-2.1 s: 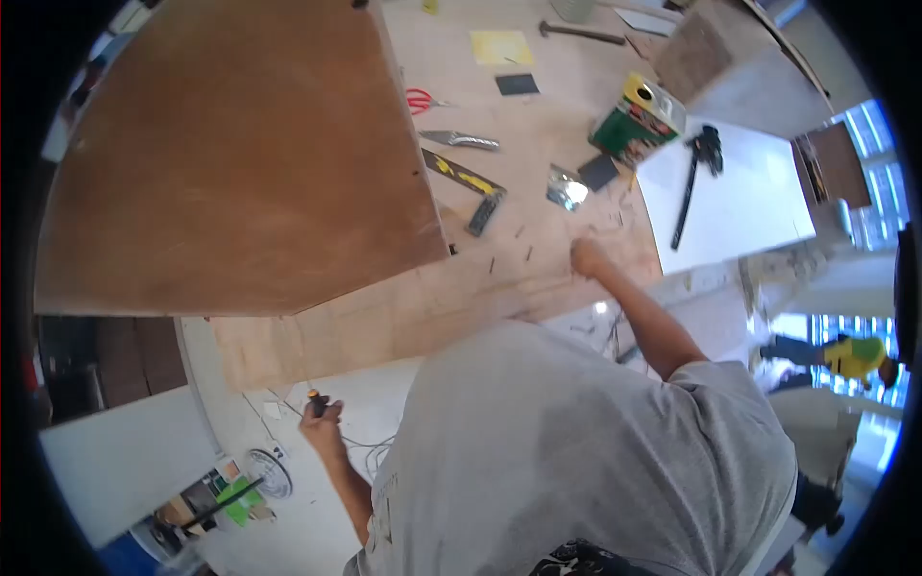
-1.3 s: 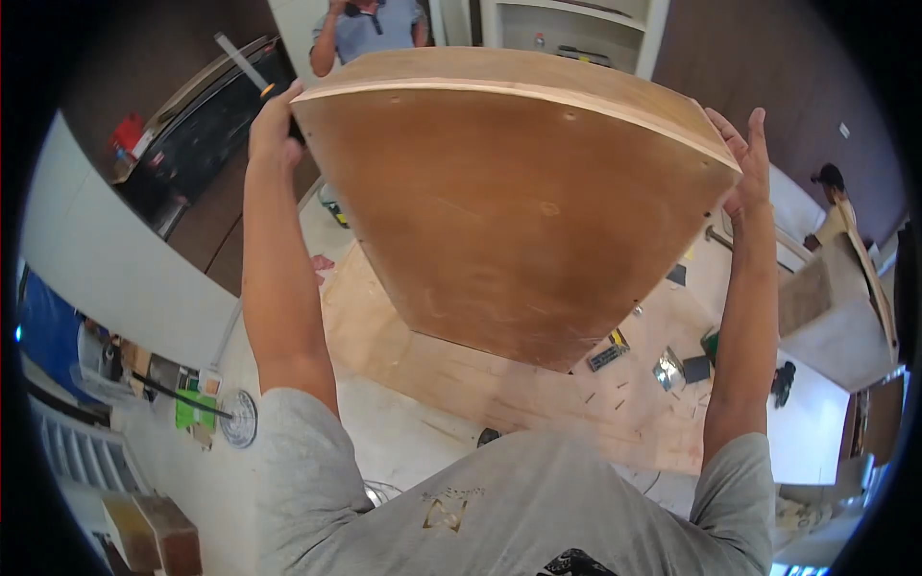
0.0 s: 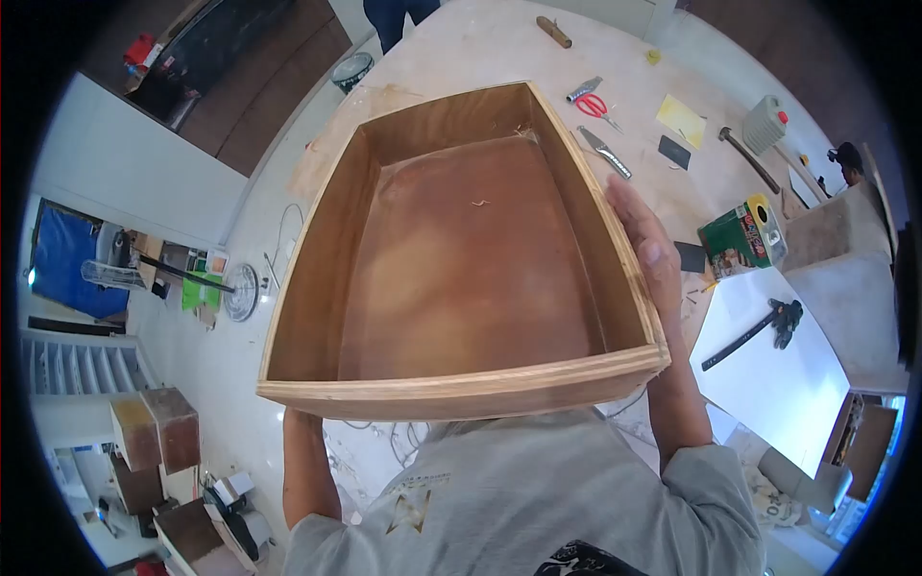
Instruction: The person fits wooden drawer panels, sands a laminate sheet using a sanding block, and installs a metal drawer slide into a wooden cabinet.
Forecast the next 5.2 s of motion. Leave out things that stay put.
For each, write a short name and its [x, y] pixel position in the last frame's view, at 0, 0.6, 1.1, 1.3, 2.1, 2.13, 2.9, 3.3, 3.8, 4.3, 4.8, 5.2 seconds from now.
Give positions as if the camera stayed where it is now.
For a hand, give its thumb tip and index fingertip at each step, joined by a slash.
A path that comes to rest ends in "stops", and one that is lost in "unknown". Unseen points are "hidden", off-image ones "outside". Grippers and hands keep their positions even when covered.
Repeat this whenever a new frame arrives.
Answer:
wooden drawer box: [464, 259] [477, 274] [460, 221] [452, 184] [438, 168] [436, 166] [438, 158] stops
black and orange screwdriver: hidden hidden [326, 254] [323, 223] [382, 132] [392, 132] [510, 195] [465, 175] [434, 159] [466, 121] stops
wooden drawer end panel: [464, 395] [491, 410] [458, 341] [442, 284] [426, 248] [425, 247] [441, 255] [437, 258] [450, 273] [491, 330] [534, 358] [515, 353]
left hand: [294, 338]/[307, 330] [376, 355]/[387, 353] [354, 282]/[365, 279] [343, 230]/[352, 231] [391, 126]/[386, 128] [404, 132]/[397, 133] [516, 198]/[513, 197] [475, 170]/[470, 170] [457, 186]/[453, 178] [520, 284]/[529, 281] [580, 322]/[591, 316] [570, 315]/[578, 311]
right hand: [656, 241]/[617, 196] [595, 323]/[595, 281] [562, 261]/[561, 220] [545, 208]/[543, 175] [525, 219]/[529, 236] [524, 220]/[519, 236] [525, 227]/[516, 230] [512, 245]/[508, 238] [527, 269]/[520, 260] [574, 328]/[566, 305] [591, 353]/[585, 325] [577, 345]/[571, 317]

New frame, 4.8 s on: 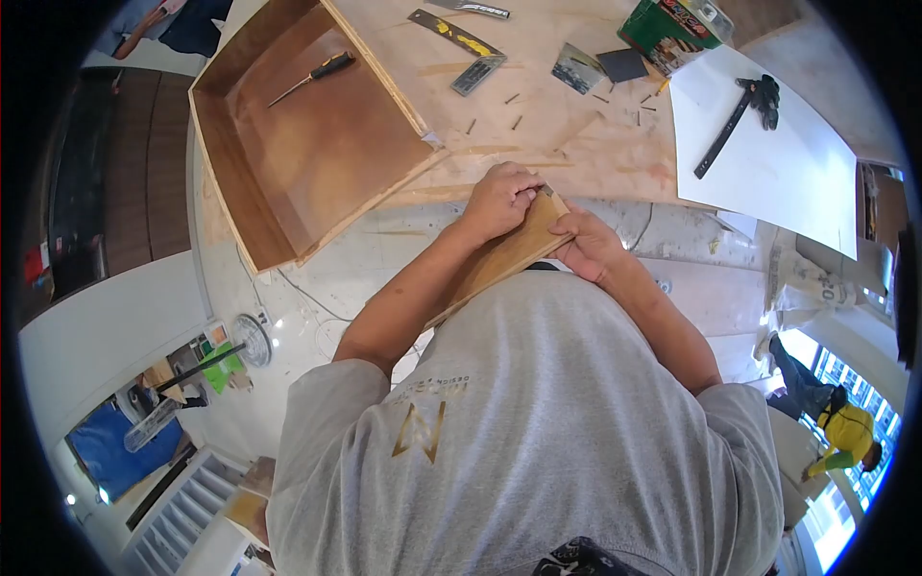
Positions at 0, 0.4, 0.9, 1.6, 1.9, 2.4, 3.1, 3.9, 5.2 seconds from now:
wooden drawer end panel: [497, 259] [479, 266] [470, 265] [603, 174] [759, 232] [710, 180] [636, 92] [490, 116] [477, 120]
black and yellow try square: [464, 43] [464, 43] [464, 43] [464, 43] [467, 45] [456, 39] [358, 108] [346, 212] [308, 208]
left hand: [528, 194]/[537, 181] [512, 193]/[520, 183] [506, 190]/[509, 183] [462, 60]/[456, 63] [455, 32]/[437, 35] [450, 30]/[436, 35] [366, 62]/[365, 57] [357, 125]/[355, 144] [330, 112]/[328, 134]
right hand: [553, 226]/[533, 196] [531, 227]/[512, 196] [521, 227]/[500, 197] [759, 183]/[737, 147] [891, 232]/[873, 195] [714, 35]/[719, 38] outside [385, 55]/[397, 55] [409, 62]/[399, 47]

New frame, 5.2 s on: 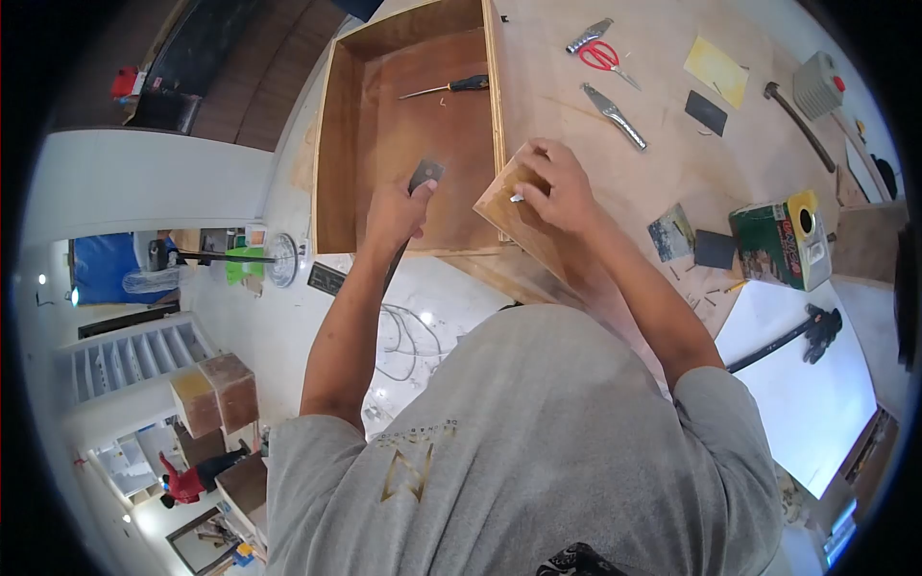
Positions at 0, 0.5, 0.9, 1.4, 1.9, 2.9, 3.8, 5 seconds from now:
wooden drawer end panel: [555, 252] [565, 246] [586, 251] [581, 255] [589, 167] [384, 261] [419, 291] [389, 309]
black and yellow try square: [382, 238] [393, 210] [599, 131] [595, 157] stops
left hand: [435, 187]/[425, 201] [459, 188]/[447, 178] [631, 189]/[644, 179] [534, 298]/[503, 257] [391, 302]/[384, 265] [266, 263]/[322, 226] [379, 313]/[369, 280] [362, 314]/[357, 307]
right hand: [524, 179]/[523, 156] [562, 205]/[563, 197] [653, 243]/[668, 232] [615, 243]/[615, 263] [531, 198]/[498, 191] [382, 267]/[409, 243] [450, 310]/[443, 275] [501, 258]/[515, 241]

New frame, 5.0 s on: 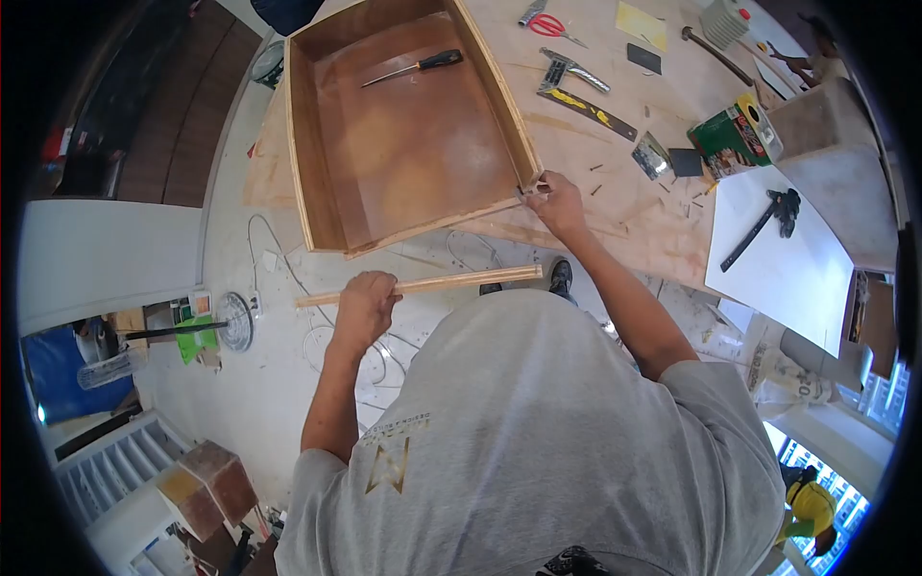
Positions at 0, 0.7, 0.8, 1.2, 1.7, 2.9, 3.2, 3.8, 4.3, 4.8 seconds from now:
wooden drawer end panel: [421, 285] [410, 304] [418, 295] [434, 226] [427, 220] stops
left hand: [396, 295]/[391, 286] [388, 317]/[382, 309] [397, 307]/[391, 300] [417, 239]/[410, 230] [334, 254]/[297, 261] [322, 256]/[312, 250] [322, 283]/[295, 268] [326, 285]/[304, 254] [403, 234]/[388, 208] [426, 225]/[407, 211]
right hand: [529, 197]/[537, 180] [534, 276]/[546, 255] [530, 265]/[534, 230] [516, 209]/[540, 177] [522, 186]/[532, 167] [432, 235]/[412, 195] [438, 223]/[429, 203] [435, 221]/[425, 198] [437, 217]/[424, 197] [572, 222]/[579, 182]

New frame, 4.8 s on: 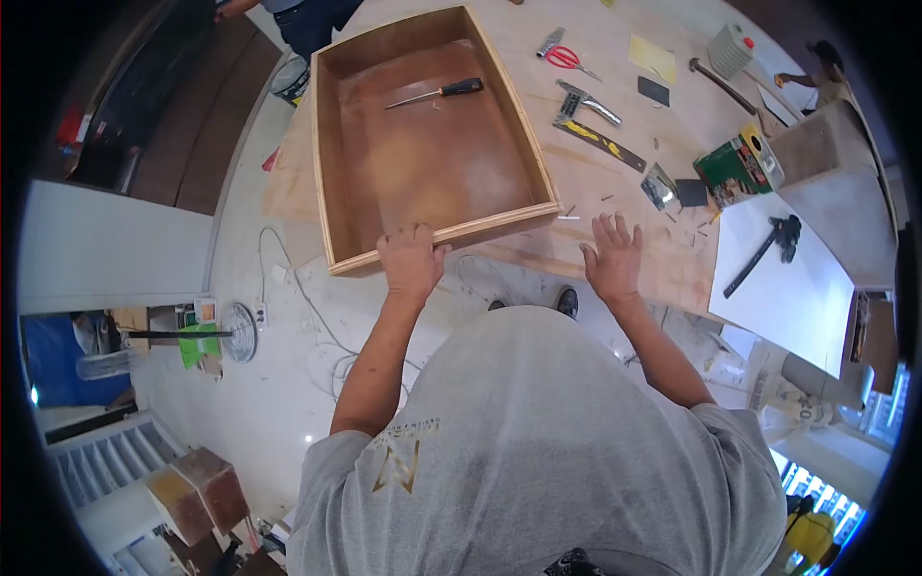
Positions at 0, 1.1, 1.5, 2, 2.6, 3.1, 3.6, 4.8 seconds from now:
wooden drawer end panel: [447, 239] [583, 298] [643, 285] [672, 255] [645, 214] [636, 176] stops
left hand: [446, 247]/[429, 233] [575, 321]/[578, 296] [631, 310]/[630, 300] [669, 289]/[665, 277] [661, 212]/[646, 203] [680, 130]/[668, 116] [685, 115]/[669, 97] [686, 115]/[669, 97]
right hand: [584, 250]/[593, 212] [670, 286]/[675, 256] [708, 331]/[709, 318] [737, 293]/[748, 291] [766, 295]/[777, 289] [780, 140]/[778, 140] [763, 114]/[768, 109] [782, 106]/[783, 113]

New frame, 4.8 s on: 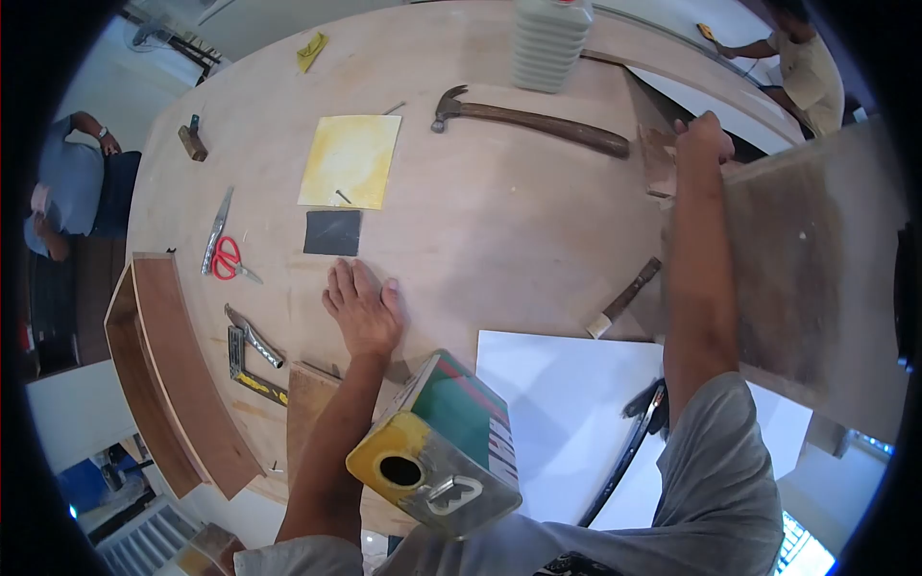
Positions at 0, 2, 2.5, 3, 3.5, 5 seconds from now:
white laminate sheet with brown back: [713, 115] hidden [103, 512] [227, 500] [219, 532] [282, 512]

